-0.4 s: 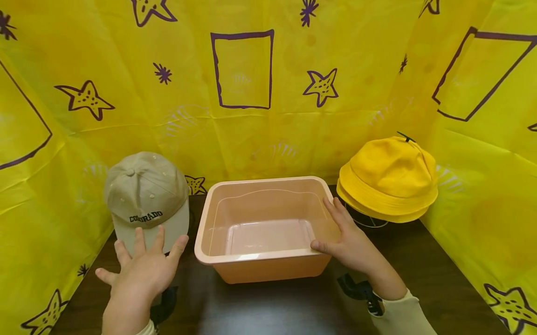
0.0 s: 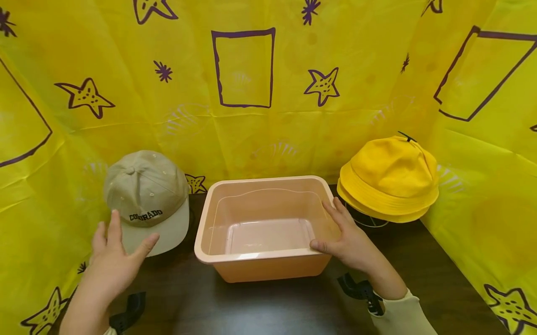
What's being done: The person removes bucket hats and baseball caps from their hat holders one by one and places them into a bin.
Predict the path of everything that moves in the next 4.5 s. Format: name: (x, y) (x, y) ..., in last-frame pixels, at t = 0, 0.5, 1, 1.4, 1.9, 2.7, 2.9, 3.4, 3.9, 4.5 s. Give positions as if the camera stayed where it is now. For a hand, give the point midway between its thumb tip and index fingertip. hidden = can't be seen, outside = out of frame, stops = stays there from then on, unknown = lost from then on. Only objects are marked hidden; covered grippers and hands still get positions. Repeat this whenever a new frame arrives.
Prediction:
left hand: (126, 223) (108, 230) (117, 237) (120, 241) (121, 243) (118, 245) (118, 244) (116, 243) (112, 243) (103, 237)

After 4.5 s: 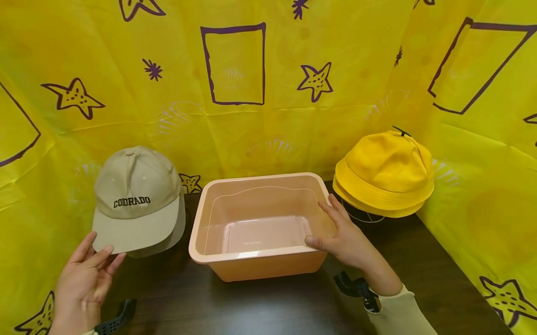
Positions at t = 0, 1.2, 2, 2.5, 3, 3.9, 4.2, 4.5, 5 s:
khaki COLORADO baseball cap: (136, 192) (119, 170) (181, 172) (221, 182) (236, 194) (258, 214) stops
left hand: (96, 240) (68, 223) (118, 205) (152, 194) (173, 194) (202, 196) (208, 196) stops

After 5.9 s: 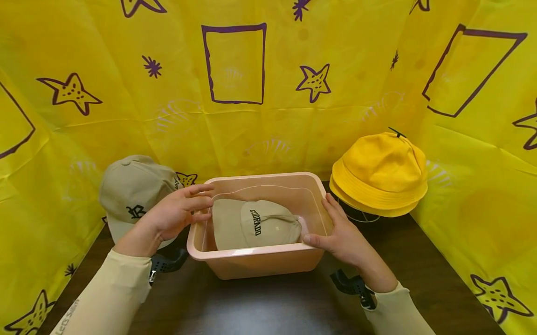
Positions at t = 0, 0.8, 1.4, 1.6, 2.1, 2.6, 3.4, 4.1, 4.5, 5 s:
khaki COLORADO baseball cap: (256, 224) (256, 224) (277, 234) (277, 234) (277, 234) (283, 224) (285, 222) (259, 224) stops
left hand: (210, 194) (265, 232) (272, 239) (273, 239) (272, 242) (271, 245) (274, 247) (262, 236) (237, 216) (154, 202)

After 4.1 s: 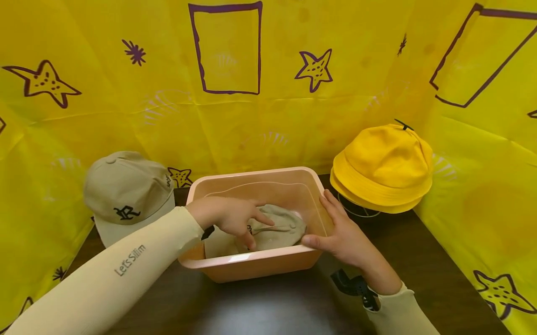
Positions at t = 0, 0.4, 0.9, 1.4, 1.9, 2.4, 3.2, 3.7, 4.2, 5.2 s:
khaki baseball cap with R logo: (130, 198) (130, 198) (130, 198) (130, 198) (130, 198) (130, 198) (126, 207) (123, 205) (121, 191) (113, 163)
left hand: (260, 236) (234, 218) (142, 206) (74, 234) (82, 245) (98, 247) (94, 251) (80, 251) (72, 237) (67, 206)

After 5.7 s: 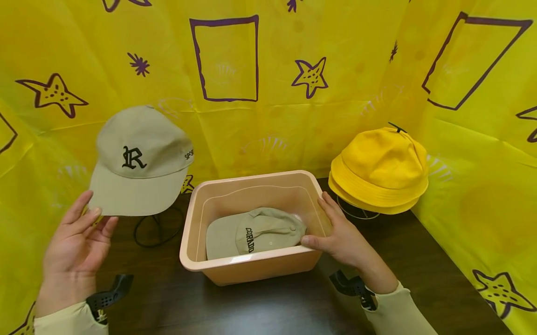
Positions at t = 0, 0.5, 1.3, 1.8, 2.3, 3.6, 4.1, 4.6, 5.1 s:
khaki baseball cap with R logo: (140, 163) (164, 164) (214, 185) (241, 202) (254, 213) (264, 234) (264, 234) (264, 234) (283, 233)
left hand: (87, 201) (94, 193) (138, 188) (173, 192) (196, 193) (216, 201) (253, 199) (281, 237) (276, 245)

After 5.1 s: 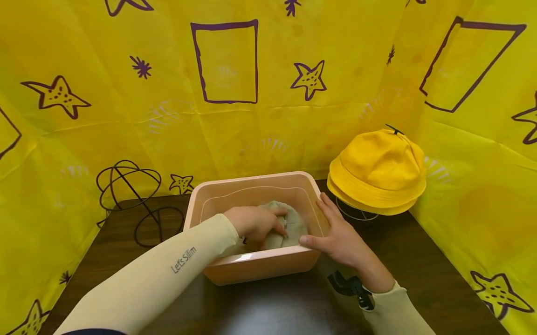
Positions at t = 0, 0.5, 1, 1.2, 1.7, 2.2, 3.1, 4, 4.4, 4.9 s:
khaki baseball cap with R logo: (280, 232) (280, 233) (286, 233) (287, 234) (286, 234) (288, 233) (257, 233) stops
left hand: (274, 245) (274, 246) (275, 249) (275, 249) (276, 249) (279, 244) (249, 232) (197, 234) (198, 238) (197, 238)

